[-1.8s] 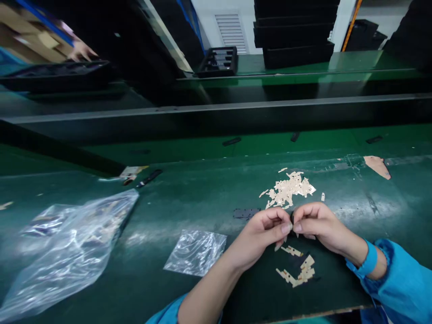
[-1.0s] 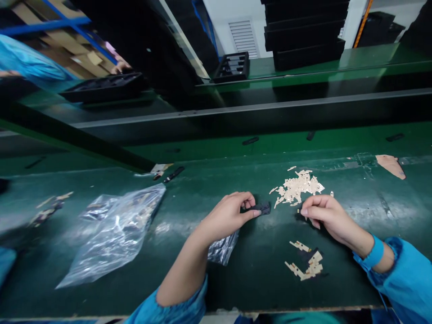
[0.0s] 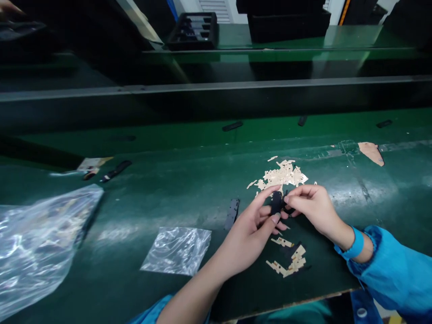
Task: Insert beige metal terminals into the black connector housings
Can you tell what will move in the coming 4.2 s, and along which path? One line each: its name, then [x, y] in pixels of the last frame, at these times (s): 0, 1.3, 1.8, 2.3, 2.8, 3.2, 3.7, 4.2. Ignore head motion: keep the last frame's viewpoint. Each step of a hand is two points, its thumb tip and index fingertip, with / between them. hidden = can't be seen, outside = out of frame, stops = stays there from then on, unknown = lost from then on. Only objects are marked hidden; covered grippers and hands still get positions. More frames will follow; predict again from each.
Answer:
right hand: [282, 199]/[285, 202] [282, 199]/[285, 203] [282, 202]/[286, 202] [282, 202]/[285, 202] [281, 206]/[286, 202] [281, 207]/[286, 203] [280, 210]/[287, 200] [278, 204]/[286, 209]

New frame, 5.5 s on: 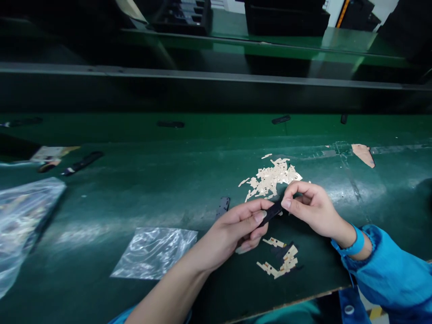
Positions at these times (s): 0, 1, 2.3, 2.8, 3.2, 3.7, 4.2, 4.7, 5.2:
black plastic housing: [272, 212] [245, 218] [324, 120] stops
thin black adhesive strip: hidden hidden [272, 213] [273, 213] [274, 220] [279, 203] stops
left hand: [269, 212]/[280, 212] [264, 199]/[267, 189] [258, 213]/[257, 215] [269, 209]/[266, 220] [269, 212]/[266, 222] [273, 201]/[283, 209] [271, 203]/[280, 206] [270, 203]/[280, 210] [265, 204]/[273, 209]
right hand: [277, 205]/[286, 206] [276, 212]/[272, 200] [275, 217]/[275, 212] [272, 219]/[276, 216] [276, 221]/[275, 226] [283, 203]/[279, 209] stops

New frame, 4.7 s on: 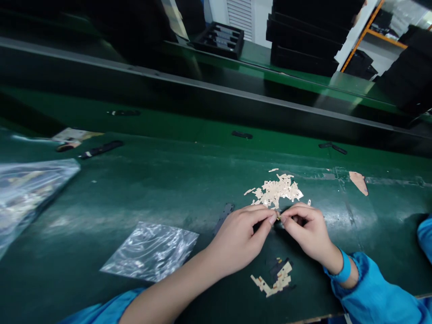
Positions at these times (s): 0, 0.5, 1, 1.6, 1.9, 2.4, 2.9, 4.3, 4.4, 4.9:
black plastic housing: [223, 217] [223, 217] [223, 217] [223, 217] [223, 217] [223, 217] [223, 217] [223, 217] [223, 217] [231, 211]
thin black adhesive strip: [279, 217] [278, 218] [282, 218] [278, 219] [279, 224] [286, 211] [284, 220] stops
left hand: [273, 216]/[281, 224] [267, 216]/[273, 223] [278, 223]/[281, 227] [272, 220]/[276, 224] [274, 228]/[277, 232] [264, 211]/[264, 213] [279, 224]/[273, 232] [286, 219]/[277, 234] [287, 219]/[276, 234] [268, 208]/[254, 225]
right hand: [284, 218]/[280, 223] [283, 221]/[279, 226] [288, 219]/[286, 224] [283, 220]/[280, 223] [282, 224]/[276, 230] [292, 210]/[289, 218] [283, 223]/[283, 223] [280, 226]/[284, 227] [278, 229]/[282, 229] [281, 224]/[284, 226]

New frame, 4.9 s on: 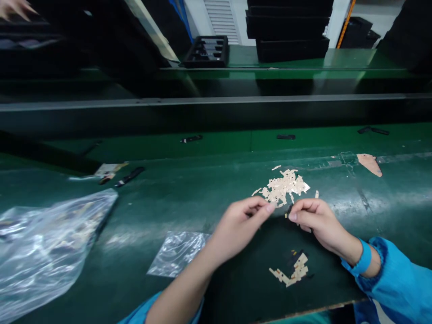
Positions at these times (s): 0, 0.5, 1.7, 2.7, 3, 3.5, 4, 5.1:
black plastic housing: [241, 211] [245, 206] [285, 220] [283, 213] stops
thin black adhesive strip: [288, 212] [285, 212] [289, 213] [290, 213] [288, 213] [286, 219] [284, 225] [282, 226]
left hand: [272, 204]/[265, 221] [253, 209]/[243, 219] [280, 231]/[289, 203] [284, 225]/[284, 201] [282, 222]/[282, 198] [281, 224]/[283, 200] stops
right hand: [286, 218]/[291, 219] [285, 216]/[287, 217] [284, 222]/[286, 225] [285, 210]/[291, 213] [286, 214]/[291, 213] [286, 218]/[290, 221] [282, 229]/[288, 230] [282, 227]/[289, 228]

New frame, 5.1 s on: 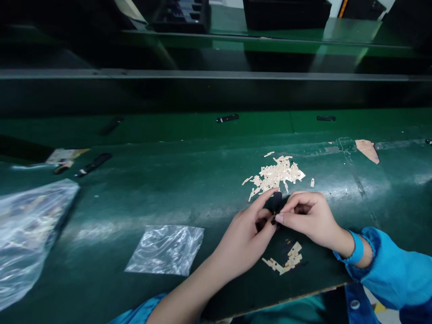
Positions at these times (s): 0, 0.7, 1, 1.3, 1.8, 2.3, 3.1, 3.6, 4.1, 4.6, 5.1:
thin black adhesive strip: [275, 217] [275, 224] [275, 222] [284, 199] stops
right hand: [275, 218]/[282, 219] [271, 242]/[280, 228] [272, 230]/[280, 222] [282, 201]/[285, 206] [284, 199]/[287, 205] [284, 198]/[288, 206] [284, 200]/[288, 206] stops

